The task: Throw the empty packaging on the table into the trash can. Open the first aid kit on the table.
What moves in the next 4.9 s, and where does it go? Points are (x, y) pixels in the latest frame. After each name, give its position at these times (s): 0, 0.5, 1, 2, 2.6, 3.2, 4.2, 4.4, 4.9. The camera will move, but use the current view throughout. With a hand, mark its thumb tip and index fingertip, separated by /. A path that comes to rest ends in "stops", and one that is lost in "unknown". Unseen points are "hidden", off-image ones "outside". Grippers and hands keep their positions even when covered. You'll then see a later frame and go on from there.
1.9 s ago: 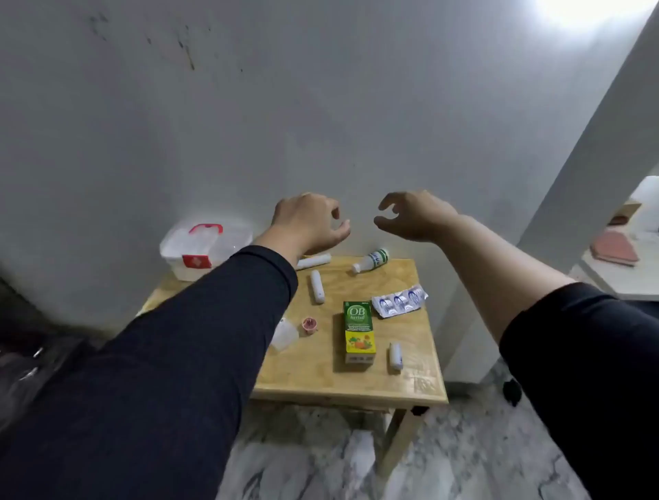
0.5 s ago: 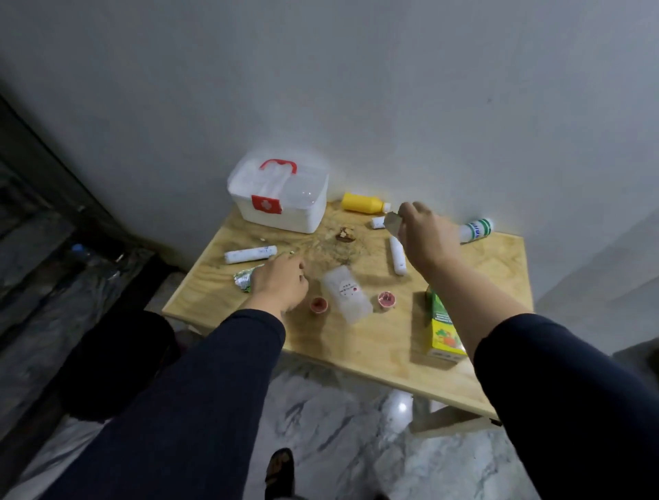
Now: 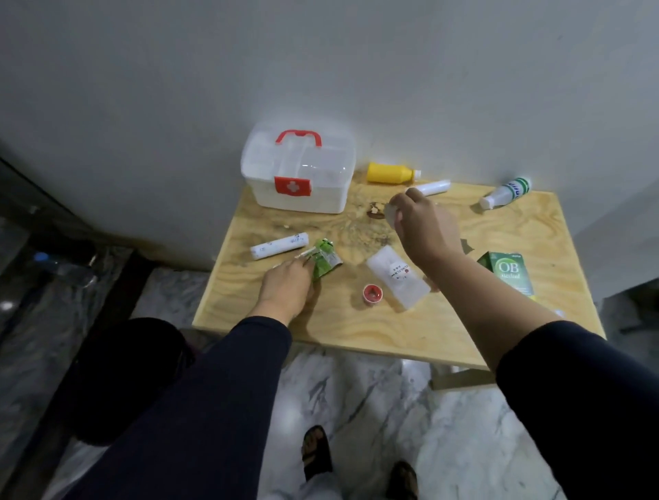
silver blister pack: (391, 214) (335, 239) (59, 335) (78, 366) (81, 389) hidden hidden hidden hidden
green and silver foil wrapper: (323, 259) (272, 230) (11, 333) (35, 377) hidden hidden hidden hidden hidden
left hand: (306, 276)/(309, 262) (260, 220)/(266, 228) outside/(5, 329) (37, 379)/(26, 369) (62, 373)/(61, 359) (125, 245)/(135, 222) (261, 176)/(279, 134) (268, 177)/(280, 135) (272, 155)/(281, 130)
right hand: (409, 216)/(398, 208) (327, 209)/(327, 200) (69, 285)/(75, 281) (70, 351)/(78, 341) (89, 357)/(92, 340) (161, 239)/(166, 214) (296, 200)/(298, 156) (299, 199)/(297, 165) (301, 167)/(327, 123)

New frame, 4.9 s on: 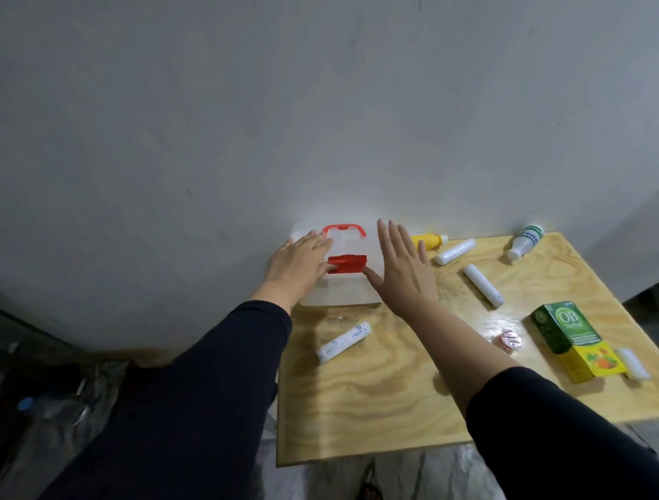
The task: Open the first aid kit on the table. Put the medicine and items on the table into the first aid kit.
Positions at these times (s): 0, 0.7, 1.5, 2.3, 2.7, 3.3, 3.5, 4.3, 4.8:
white first aid kit with clear lid and red latch: (342, 261) (346, 256) (354, 252) (349, 253) stops
green and yellow medicine box: (577, 341) (577, 341) (577, 341) (577, 341) (577, 341) (593, 317) (582, 276) (381, 251) (359, 261)
left hand: (329, 255)/(330, 228) (329, 216)/(335, 200) (342, 194)/(333, 153) (447, 267)/(440, 240) (552, 345)/(529, 315) (564, 345)/(541, 324) (531, 313)/(515, 298) (354, 283)/(320, 244) (351, 284)/(323, 250)
right hand: (364, 263)/(382, 218) (364, 268)/(396, 244) (373, 279)/(407, 252) (461, 304)/(478, 282) (604, 384)/(631, 364) (594, 350)/(619, 326) (591, 305)/(610, 273) (385, 261)/(391, 226) (366, 269)/(360, 242)

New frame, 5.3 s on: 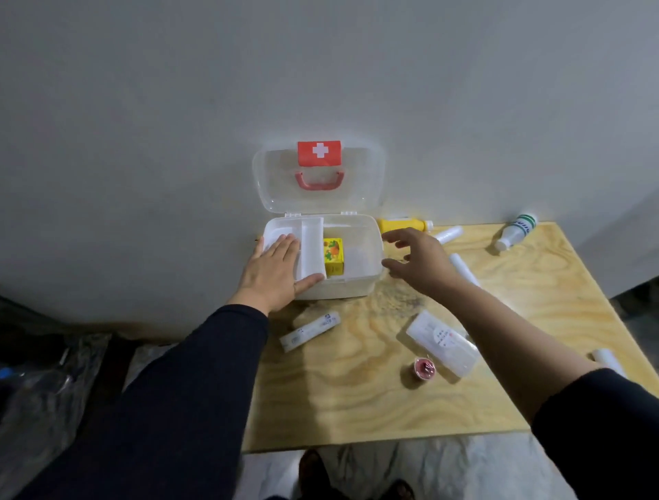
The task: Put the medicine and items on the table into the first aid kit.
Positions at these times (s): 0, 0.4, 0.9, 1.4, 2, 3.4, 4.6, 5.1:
translucent plastic case with label: (443, 343) (435, 335) (420, 261) (345, 242) (336, 249) hidden hidden hidden
yellow bottle with white cap: (404, 226) (404, 226) (404, 226) (404, 226) (404, 226) (404, 226) (403, 200) (357, 245)
left hand: (319, 271)/(296, 234) (319, 272)/(292, 237) (316, 269)/(293, 234) (321, 272)/(294, 236) (321, 272)/(295, 236) (386, 243)/(360, 209) (364, 251)/(334, 214) (326, 272)/(296, 238)
right hand: (384, 261)/(383, 235) (433, 358)/(448, 322) (425, 286)/(432, 249) (360, 247)/(355, 232) (360, 257)/(352, 238) (440, 234)/(436, 222) (413, 175)/(409, 159) (363, 228)/(358, 213)

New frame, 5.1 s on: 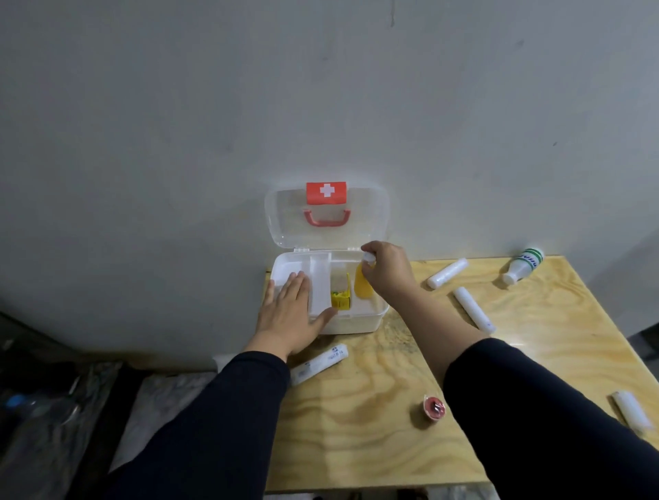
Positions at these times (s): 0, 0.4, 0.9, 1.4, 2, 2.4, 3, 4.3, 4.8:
white bottle with green label: (523, 265) (523, 265) (523, 265) (519, 265) (488, 241) (386, 254) (365, 287) (371, 289) (371, 289)
long white bandage roll: (447, 273) (447, 273) (447, 273) (447, 273) (447, 273) (447, 273) (447, 273) (448, 262) (430, 255)
long white bandage roll: (474, 310) (474, 310) (474, 310) (474, 310) (474, 310) (474, 310) (474, 310) (461, 265) (442, 259)
left hand: (333, 305)/(305, 271) (348, 282)/(332, 252) (467, 273)/(458, 254) (489, 285)/(478, 268) (461, 278)/(447, 257) (368, 293)/(357, 269) (342, 304)/(324, 275) (344, 297)/(329, 266) (348, 299)/(331, 269)
right hand: (370, 263)/(365, 247) (380, 253)/(380, 239) (522, 273)/(505, 260) (518, 275)/(500, 269) (490, 221)/(494, 212) (383, 232)/(393, 234) (367, 283)/(365, 273) (445, 272)/(455, 266) (433, 274)/(451, 251)

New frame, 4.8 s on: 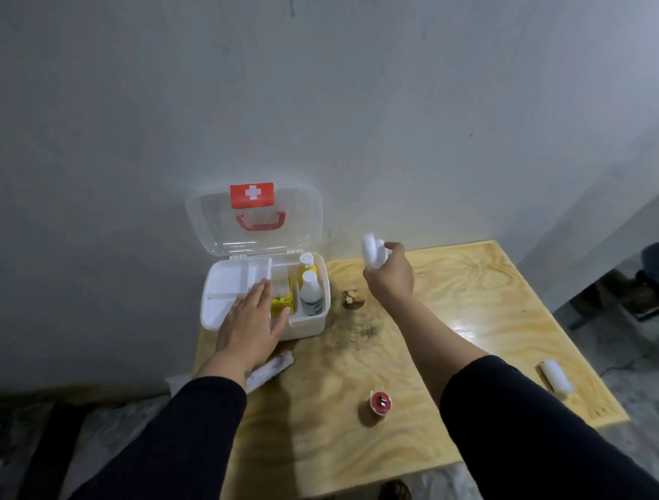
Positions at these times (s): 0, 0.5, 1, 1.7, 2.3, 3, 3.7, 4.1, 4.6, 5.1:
long white bandage roll: (370, 250) (266, 257) (266, 275) (273, 289) (278, 302) stops
long white bandage roll: (380, 254) (276, 260) (274, 277) (280, 293) (285, 306) stops
short white gauze roll: (556, 377) (556, 377) (556, 377) (556, 377) (556, 377) (533, 373) (309, 364) (287, 339) (257, 305) (244, 273)
long white roll with blue print: (269, 371) (269, 371) (269, 371) (269, 371) (269, 371) (269, 371) (269, 371) (247, 384) (237, 304) (252, 306)
left hand: (287, 304)/(268, 274) (266, 310)/(240, 280) (266, 310)/(242, 281) (286, 289)/(284, 272) (500, 354)/(481, 344) (473, 388)/(460, 374) (261, 381)/(253, 342) (216, 333)/(198, 301) (222, 318)/(201, 291) (223, 319)/(210, 293)
right hand: (372, 269)/(388, 245) (271, 284)/(283, 232) (270, 307)/(270, 265) (316, 279)/(295, 252) (557, 359)/(525, 338) (542, 368)/(543, 365) (323, 366)/(305, 356) (262, 373)/(251, 368) (244, 304)/(259, 318) (245, 281)/(254, 272)

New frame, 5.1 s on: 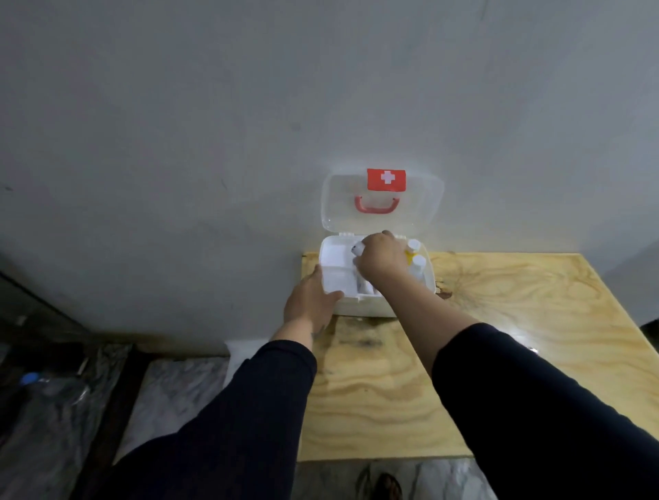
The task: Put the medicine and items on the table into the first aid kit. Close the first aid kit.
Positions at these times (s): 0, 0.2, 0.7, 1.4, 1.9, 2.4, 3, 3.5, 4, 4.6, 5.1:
short white gauze roll: (358, 249) (342, 269) (342, 272) stops
small red cup with foil lid: (530, 356) (530, 356) hidden hidden (487, 371) (426, 316) (353, 249) (330, 251) stops
small red cup with foil lid: (477, 387) (477, 387) (477, 387) (477, 387) (477, 387) (464, 373) (356, 243) (349, 237) (347, 255) stops
left hand: (340, 288)/(324, 264) (338, 288)/(323, 266) (388, 282)/(392, 272) (466, 355)/(457, 349) (467, 377)/(454, 369) (438, 374)/(426, 370) (348, 286)/(325, 253) (354, 291)/(338, 262) (361, 291)/(332, 253) (357, 293)/(329, 254) (344, 239)/(306, 219)
right hand: (363, 256)/(367, 250) (350, 272)/(342, 261) (427, 276)/(421, 264) (526, 358)/(508, 336) (488, 374)/(471, 359) (468, 372)/(450, 363) (353, 245)/(343, 231) (343, 245)/(338, 230) (348, 255)/(345, 249) (380, 207)/(380, 185) (408, 205)/(401, 185)

